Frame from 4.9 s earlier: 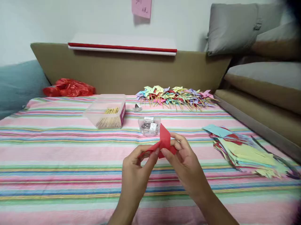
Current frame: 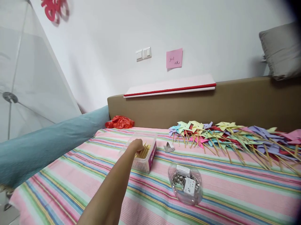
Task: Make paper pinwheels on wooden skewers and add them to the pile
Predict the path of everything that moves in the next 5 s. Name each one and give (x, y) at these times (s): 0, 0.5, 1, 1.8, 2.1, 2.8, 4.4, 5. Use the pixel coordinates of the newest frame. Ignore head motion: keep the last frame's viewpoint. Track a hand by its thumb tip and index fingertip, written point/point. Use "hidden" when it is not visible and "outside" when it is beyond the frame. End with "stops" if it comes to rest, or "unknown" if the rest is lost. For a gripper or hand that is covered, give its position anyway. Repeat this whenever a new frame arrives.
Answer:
wooden skewer: hidden (141, 131) (160, 204) outside outside outside hidden outside
left hand: (145, 150)/(143, 148) (145, 137)/(143, 135) (158, 220)/outside outside outside outside unknown

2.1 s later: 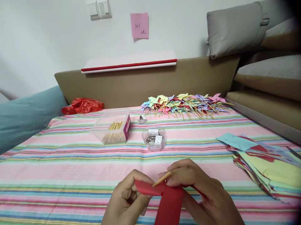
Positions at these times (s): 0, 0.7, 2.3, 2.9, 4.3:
red paper pinwheel: (167, 194) (169, 195) hidden (171, 171) (137, 137)
wooden skewer: (156, 184) (157, 185) hidden (150, 187) (147, 162)
right hand: (173, 185)/(170, 188) (175, 186)/(171, 190) (174, 199)/(169, 197) (177, 169)/(174, 166) (148, 187)/(147, 193)

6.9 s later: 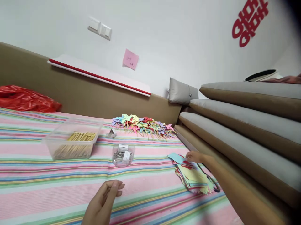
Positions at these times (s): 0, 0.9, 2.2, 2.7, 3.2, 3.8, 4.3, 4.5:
light blue paper square: (176, 158) (176, 157) (144, 191) (137, 182) (127, 182) (133, 176) (136, 177) (135, 178)
right hand: (185, 145)/(184, 145) (175, 157)/(174, 155) (146, 182)/(141, 176) (144, 179)/(143, 166) (134, 201)/(127, 201) (138, 187)/(135, 193) (138, 186)/(139, 195) (139, 184)/(140, 194)

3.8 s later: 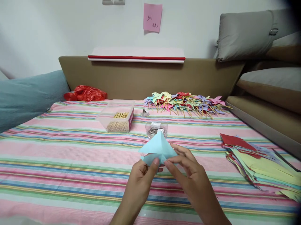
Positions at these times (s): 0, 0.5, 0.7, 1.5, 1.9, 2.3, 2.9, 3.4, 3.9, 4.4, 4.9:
light blue paper square: (159, 151) (161, 152) (161, 153) (161, 153) (161, 153) (168, 161) (173, 153) (169, 152) (164, 155) (152, 151) (154, 152)
left hand: (161, 158)/(166, 162) (165, 162)/(170, 164) (164, 160)/(168, 164) (164, 161)/(165, 169) (164, 161)/(165, 167) (168, 168)/(168, 169) (166, 160)/(163, 150) (164, 155)/(163, 157) (163, 157)/(159, 170) (149, 151)/(148, 160) (152, 152)/(148, 162)
right hand: (167, 161)/(165, 166) (167, 160)/(169, 168) (167, 159)/(170, 168) (167, 160)/(169, 167) (166, 160)/(171, 165) (171, 163)/(168, 164) (174, 153)/(170, 153) (170, 152)/(166, 147) (166, 155)/(162, 150) (173, 158)/(175, 145) (164, 171)/(158, 175)

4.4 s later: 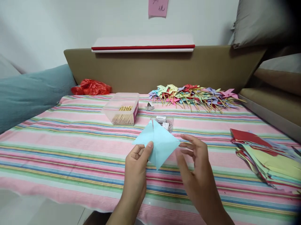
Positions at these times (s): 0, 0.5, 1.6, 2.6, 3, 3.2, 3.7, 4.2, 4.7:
light blue paper square: (157, 143) (158, 144) (167, 146) (167, 146) (166, 146) (167, 146) (170, 148) (175, 156) (178, 146)
left hand: (153, 142)/(152, 152) (156, 144)/(152, 153) (166, 149)/(160, 160) (167, 150)/(161, 160) (167, 150)/(158, 162) (167, 150)/(159, 162) (167, 151)/(159, 165) (173, 157)/(166, 169) (175, 154)/(172, 149)
right hand: (178, 150)/(180, 137) (168, 163)/(162, 167) (172, 153)/(173, 156) (171, 153)/(173, 158) (171, 153)/(172, 158) (172, 153)/(173, 158) (176, 152)/(175, 141) (176, 158)/(170, 151) (178, 148)/(172, 146)

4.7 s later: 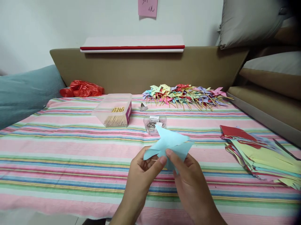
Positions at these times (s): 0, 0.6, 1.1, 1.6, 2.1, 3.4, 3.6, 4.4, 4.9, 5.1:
light blue paper square: (168, 146) (163, 148) (155, 148) (150, 146) (156, 146) (160, 147) (160, 148) (160, 148) (165, 157) (169, 163)
left hand: (166, 155)/(163, 149) (158, 152)/(157, 156) (151, 146)/(149, 159) (147, 145)/(144, 158) (154, 150)/(151, 160) (159, 152)/(153, 163) (159, 152)/(153, 164) (160, 153)/(152, 165) (161, 156)/(148, 170) (164, 160)/(158, 168)
right hand: (168, 148)/(163, 146) (162, 151)/(159, 144) (176, 146)/(171, 146) (164, 161)/(157, 162) (162, 157)/(161, 159) (164, 156)/(169, 162) (164, 155)/(169, 163) (164, 156)/(168, 162) (169, 153)/(164, 149) (168, 158)/(162, 154)

